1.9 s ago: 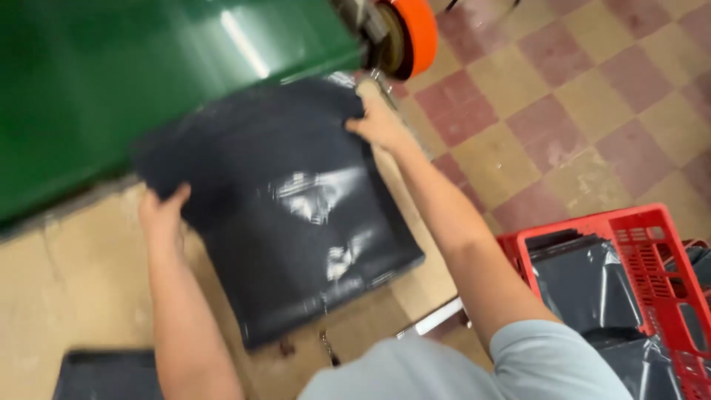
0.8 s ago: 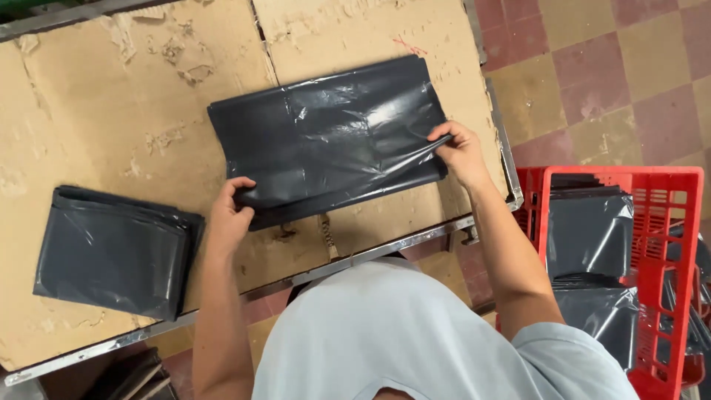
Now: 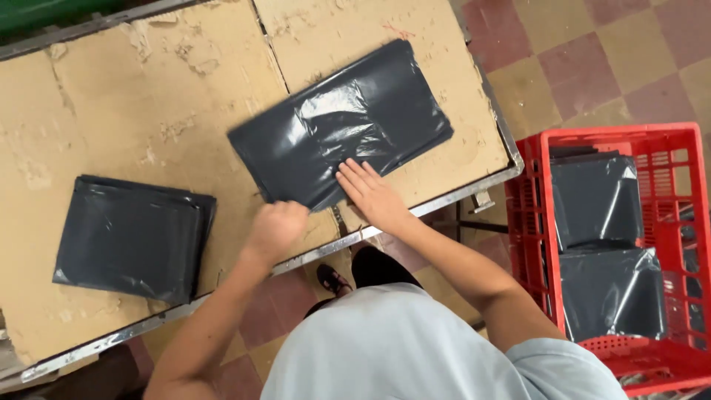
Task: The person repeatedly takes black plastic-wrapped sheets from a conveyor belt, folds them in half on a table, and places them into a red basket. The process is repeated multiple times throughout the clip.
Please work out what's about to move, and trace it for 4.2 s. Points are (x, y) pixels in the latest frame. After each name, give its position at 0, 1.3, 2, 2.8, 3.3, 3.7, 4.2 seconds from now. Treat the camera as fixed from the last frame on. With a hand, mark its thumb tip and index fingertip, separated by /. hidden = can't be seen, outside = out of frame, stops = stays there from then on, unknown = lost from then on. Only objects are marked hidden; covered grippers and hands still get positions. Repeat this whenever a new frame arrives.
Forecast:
black plastic sheet: (342, 124) (345, 153) (147, 229) (354, 184) (595, 203) (584, 201) (584, 201)
left hand: (307, 221)/(297, 224) (277, 192)/(266, 189) (94, 221)/(64, 215) (309, 157)/(280, 83) (573, 177)/(563, 163) (370, 141)/(369, 139) (64, 84)/(94, 89)
right hand: (353, 207)/(337, 176) (365, 161)/(375, 133) (169, 235)/(178, 221) (402, 223)/(404, 211) (627, 226)/(625, 226) (555, 185)/(579, 183) (316, 12)/(300, 30)

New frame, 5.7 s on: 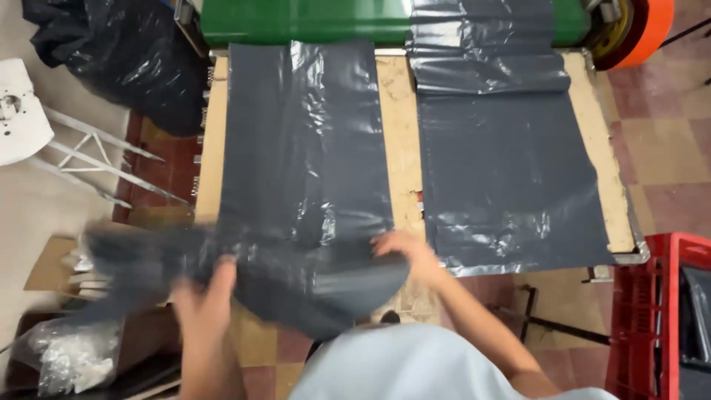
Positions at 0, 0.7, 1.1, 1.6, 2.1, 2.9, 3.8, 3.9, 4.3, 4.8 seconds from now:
black plastic sheet: (302, 194) (299, 123) (293, 132) (305, 137) (303, 141) (296, 174) (299, 199) (301, 199) (320, 185) (304, 185)
black plastic sheet: (502, 139) (502, 139) (502, 139) (502, 139) (502, 139) (502, 139) (502, 139) (502, 139) (502, 139) (495, 166)
left hand: (226, 257)/(224, 254) (244, 192)/(239, 199) (237, 208)/(227, 214) (312, 149)/(304, 124) (258, 108)/(287, 127) (295, 155)/(280, 134) (302, 228)/(295, 229) (283, 184)/(288, 209) (277, 180)/(265, 189) (442, 226)/(443, 202)
right hand: (387, 265)/(378, 256) (379, 182)/(391, 178) (382, 192)/(395, 189) (348, 86)/(352, 54) (340, 76)/(341, 67) (313, 183)/(315, 163) (303, 258)/(296, 248) (319, 246)/(326, 253) (354, 206)/(348, 215) (574, 198)/(582, 192)

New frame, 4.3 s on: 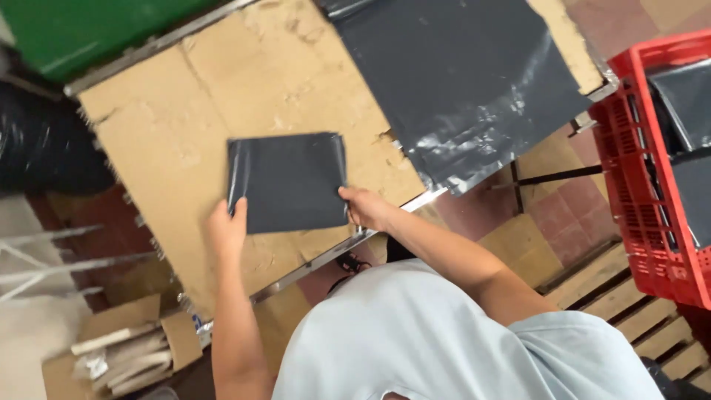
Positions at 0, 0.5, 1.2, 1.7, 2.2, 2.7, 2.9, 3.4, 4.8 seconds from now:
black plastic sheet: (289, 182) (275, 193) stops
black plastic sheet: (455, 72) (444, 72) (446, 55) (457, 60) (454, 67) (471, 65) (523, 108) (572, 172) (420, 64)
left hand: (242, 200)/(234, 216) (430, 160)/(420, 136) (500, 101)/(506, 108) (516, 117)/(513, 130) (401, 165)/(409, 130) (441, 127)/(456, 115) (499, 172)/(509, 171) (625, 288)/(614, 283) (446, 60)/(439, 41)
right hand: (335, 185)/(334, 196) (536, 64)/(541, 54) (537, 18)/(547, 16) (540, 12)/(551, 10) (543, 0)/outside outside outside outside outside

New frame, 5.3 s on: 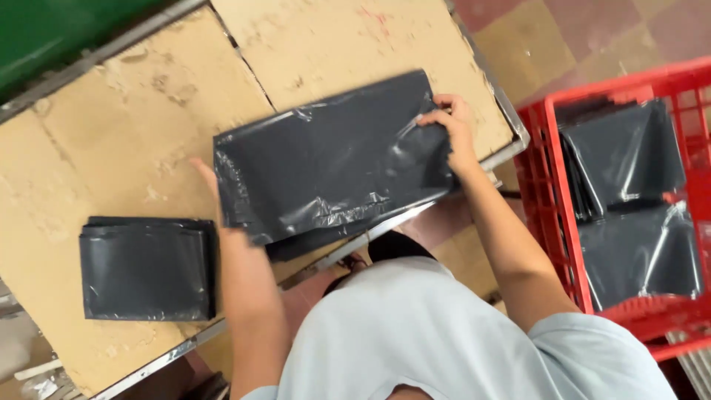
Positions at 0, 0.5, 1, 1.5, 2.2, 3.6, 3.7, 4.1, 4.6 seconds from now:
black plastic sheet: (333, 163) (337, 174) (343, 185) (354, 192) (404, 158) (113, 286) (122, 283) (129, 321) (495, 262)
left hand: (203, 167)/(248, 150) (266, 235)/(257, 196) (282, 262)/(285, 256) (336, 272)/(326, 273) (358, 150)/(337, 140) (100, 258)/(78, 262) (114, 244)/(88, 239) (130, 274)/(110, 259) (411, 229)/(397, 185)
right hand: (421, 128)/(419, 124) (437, 188)/(417, 164) (447, 188)/(440, 185) (350, 240)/(340, 227) (427, 196)/(424, 203) (186, 268)/(200, 245) (186, 274)/(207, 253) (151, 299)/(146, 226) (522, 257)/(536, 254)

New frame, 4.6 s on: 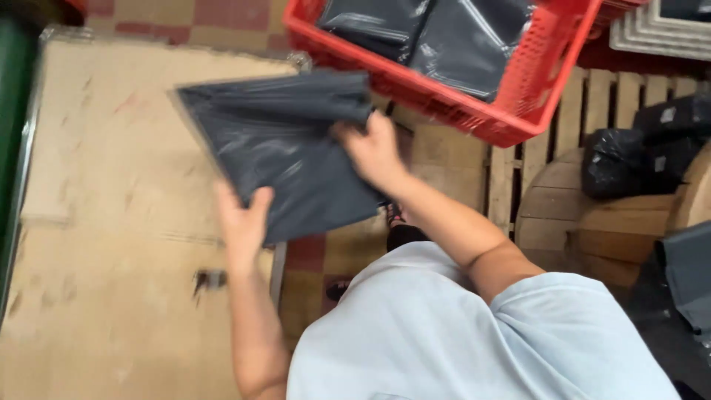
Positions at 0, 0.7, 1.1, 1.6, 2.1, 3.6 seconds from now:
black plastic sheet: (294, 150) (377, 6) outside (365, 14) (361, 9) outside
left hand: (266, 193)/(229, 179) (335, 16)/(320, 5) (377, 50)/(351, 47) (368, 71)/(352, 63) (377, 50)/(362, 50) (59, 372)/(72, 368)
right hand: (332, 125)/(334, 113) outside outside outside outside (80, 198)/(89, 190)

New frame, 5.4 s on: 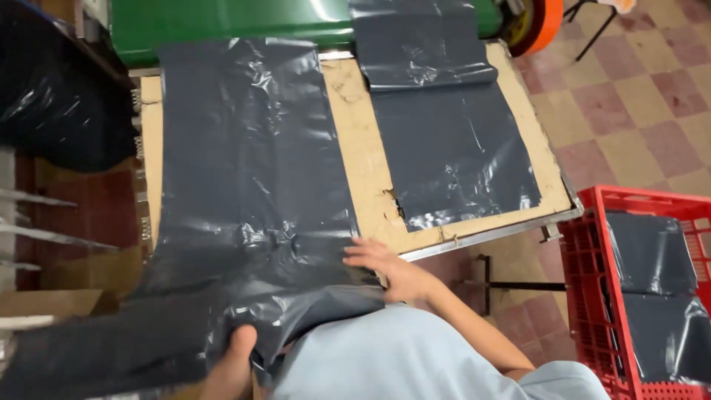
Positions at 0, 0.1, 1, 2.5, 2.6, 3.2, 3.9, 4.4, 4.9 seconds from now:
black plastic sheet: (250, 211) (249, 204) (258, 133) (280, 158) (282, 157) (287, 162) (284, 200) stops
right hand: (368, 307)/(347, 263) (359, 305)/(342, 278) (339, 193)/(340, 189) (355, 134)/(368, 118) (353, 123)/(366, 101) (320, 94)/(321, 87) (355, 222)/(359, 204) (335, 167)/(343, 141) (329, 239)/(333, 202)

